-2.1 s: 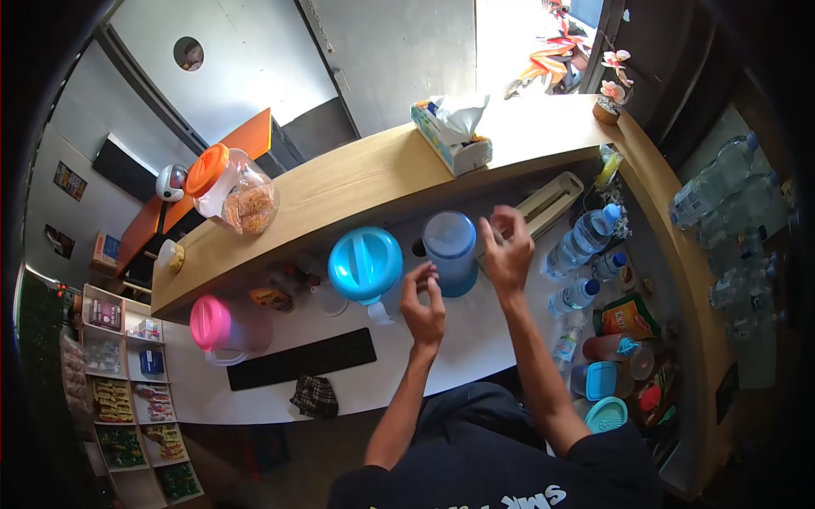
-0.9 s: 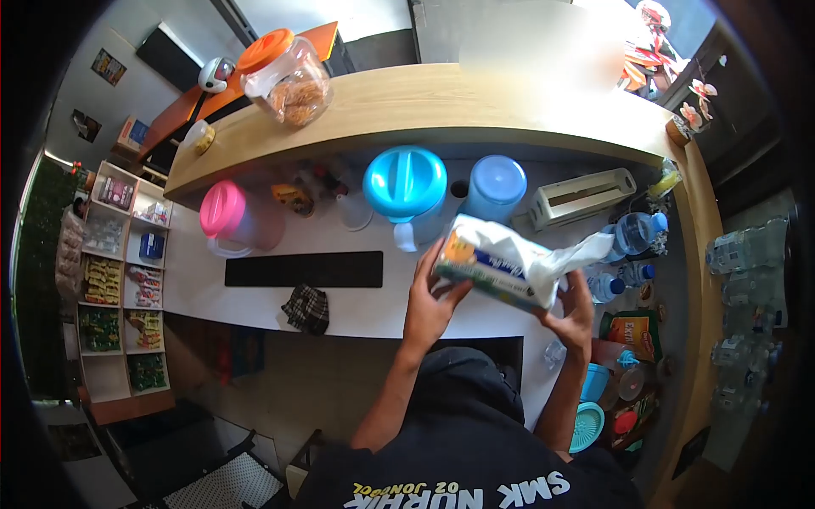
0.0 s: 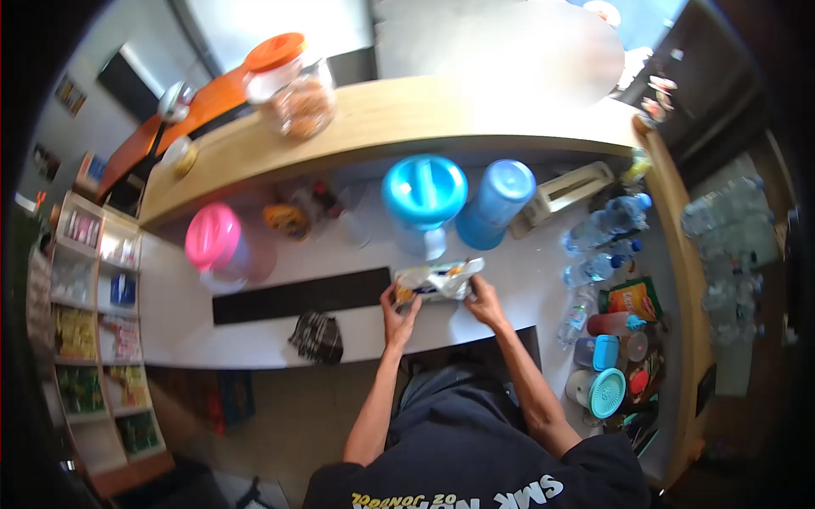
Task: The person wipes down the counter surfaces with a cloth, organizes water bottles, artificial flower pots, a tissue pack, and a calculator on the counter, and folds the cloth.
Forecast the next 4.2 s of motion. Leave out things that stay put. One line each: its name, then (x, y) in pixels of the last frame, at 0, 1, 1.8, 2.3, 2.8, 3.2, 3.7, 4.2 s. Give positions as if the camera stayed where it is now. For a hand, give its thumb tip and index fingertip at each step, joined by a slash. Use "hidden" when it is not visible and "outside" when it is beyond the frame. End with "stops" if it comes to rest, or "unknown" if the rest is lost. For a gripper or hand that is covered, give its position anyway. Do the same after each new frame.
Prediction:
small pot of pink artificial flowers: (651, 109) (651, 109) (655, 114) (662, 105) (634, 175) (522, 278) (517, 283) (512, 282)
left hand: (419, 300)/(394, 285) (631, 140)/(628, 127) (637, 129)/(632, 114) (644, 118)/(632, 111) (609, 199)/(592, 173) (505, 301)/(504, 289) (465, 319)/(464, 308) (303, 356)/(295, 357)
right hand: (464, 297)/(463, 271) (657, 166)/(662, 165) (638, 123)/(645, 119) (646, 123)/(656, 115) (608, 208)/(633, 173) (507, 298)/(529, 278) (496, 307)/(510, 285) (362, 336)/(367, 323)

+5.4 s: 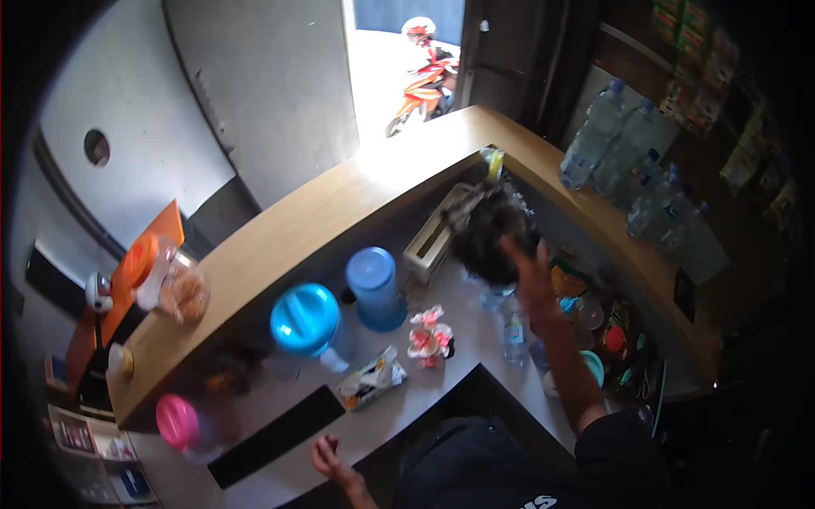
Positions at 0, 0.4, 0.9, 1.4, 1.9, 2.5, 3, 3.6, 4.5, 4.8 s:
dark plaid cloth: (488, 232) (485, 153) (481, 109) (478, 120) (518, 137) (475, 110) (460, 128) (403, 155) (411, 162) (395, 144)

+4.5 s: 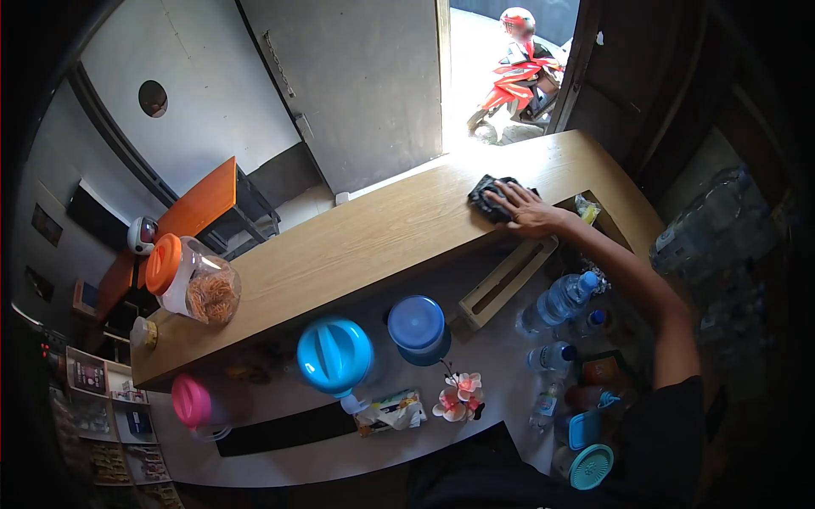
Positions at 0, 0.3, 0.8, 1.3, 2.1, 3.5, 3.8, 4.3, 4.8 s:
dark plaid cloth: (494, 197) (480, 167) (420, 229) (384, 197) (282, 248) (442, 178) (444, 206) (544, 144) (587, 143)
left hand: (390, 442)/(389, 441) (379, 477)/(382, 476) (312, 477)/(315, 481) (307, 478)/(313, 490) (313, 477)/(322, 483) (307, 475)/(318, 478) (325, 457)/(329, 460) (429, 395)/(431, 400) (422, 384)/(425, 390)
right hand: (496, 225)/(486, 190) (462, 187)/(468, 158) (417, 255)/(414, 221) (377, 218)/(378, 187) (281, 272)/(275, 242) (430, 198)/(439, 168) (451, 237)/(435, 202) (537, 156)/(539, 136) (578, 148)/(589, 135)

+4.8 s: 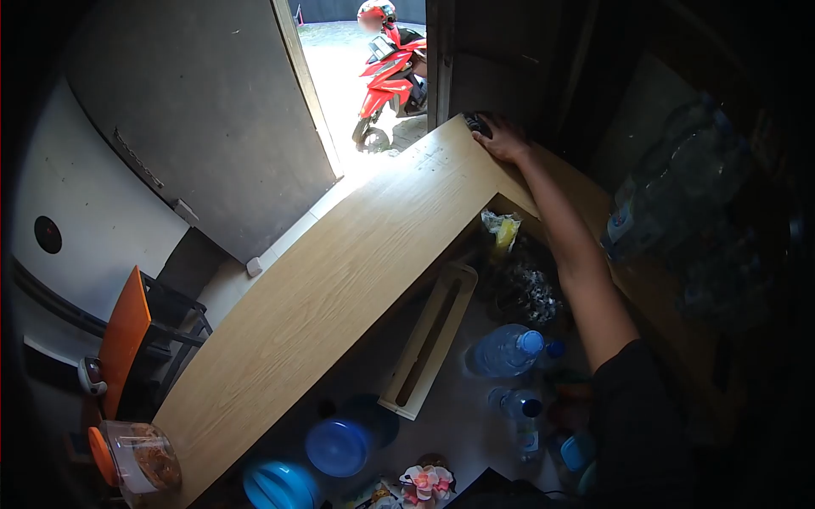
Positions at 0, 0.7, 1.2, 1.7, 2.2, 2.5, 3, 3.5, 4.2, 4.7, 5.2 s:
dark plaid cloth: (479, 125) (514, 157) (516, 173) (562, 184) (460, 165) (406, 218) (348, 212) (345, 220) (344, 220) (281, 301) (260, 289)
left hand: (388, 462)/(396, 461) (378, 473)/(387, 470) (365, 478)/(377, 475) (356, 484)/(369, 481) (350, 492)/(364, 488) (346, 502)/(361, 496) outside outside stops
right hand: (469, 135)/(479, 113) (522, 172)/(521, 151) (539, 174)/(541, 162) (539, 202)/(558, 178) (445, 187)/(448, 165) (410, 245)/(400, 214) (356, 248)/(341, 208) (341, 266)/(335, 213) (333, 256)/(335, 207) (298, 335)/(274, 298) (267, 316)/(253, 279)

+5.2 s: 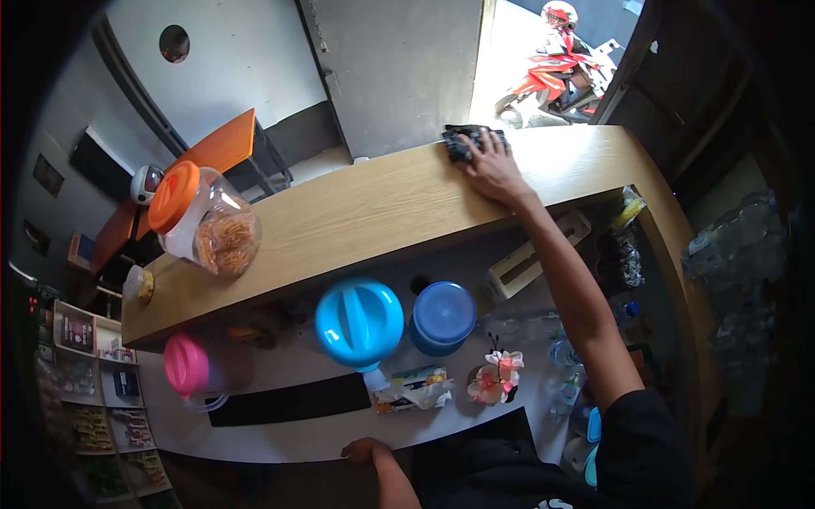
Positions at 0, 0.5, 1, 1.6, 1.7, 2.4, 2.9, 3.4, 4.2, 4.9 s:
soft tissue pack: (410, 389) (410, 389) (410, 389) (410, 389) (410, 389) (412, 387) (410, 424) (523, 289) (494, 151) (493, 151)
dark plaid cloth: (469, 143) (434, 171) (290, 238) (341, 435) (351, 431) (338, 425) stops
left hand: (341, 451)/(352, 453) (344, 451)/(349, 457) (344, 441)/(346, 447) (322, 460)/(329, 444) (332, 454)/(335, 438) (384, 418)/(357, 402) (397, 451)/(369, 432) (479, 365)/(450, 332) (480, 177)/(452, 154) (448, 420)/(449, 408)
right hand: (459, 165)/(462, 134) (431, 204)/(424, 170) (295, 275)/(279, 244) (348, 435)/(351, 422) (355, 434)/(359, 421) (438, 403)/(456, 376) (439, 451)/(454, 417) (576, 323)/(599, 281) (528, 167)/(544, 137) (532, 377)/(533, 359)

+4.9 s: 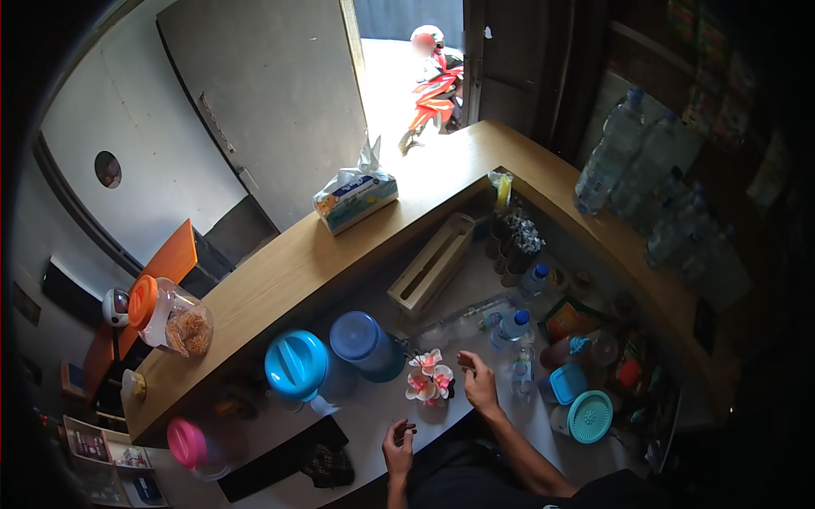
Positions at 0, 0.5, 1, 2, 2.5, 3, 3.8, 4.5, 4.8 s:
small pot of pink artificial flowers: (430, 380) (424, 382) (455, 344) (494, 115) stops
left hand: (407, 428)/(405, 419) (430, 409)/(424, 393) (449, 390)/(429, 365) (492, 137)/(487, 126) (485, 138)/(483, 125) (477, 159)/(469, 147) (404, 444)/(408, 438) (441, 396)/(445, 385) (492, 354)/(487, 336)
right hand: (465, 367)/(460, 351) (429, 408)/(437, 381) (450, 385)/(475, 352) (490, 134)/(506, 128) (487, 136)/(502, 125) (504, 154)/(508, 141) (467, 343)/(460, 337) (513, 382)/(517, 374) (513, 357)/(533, 334)

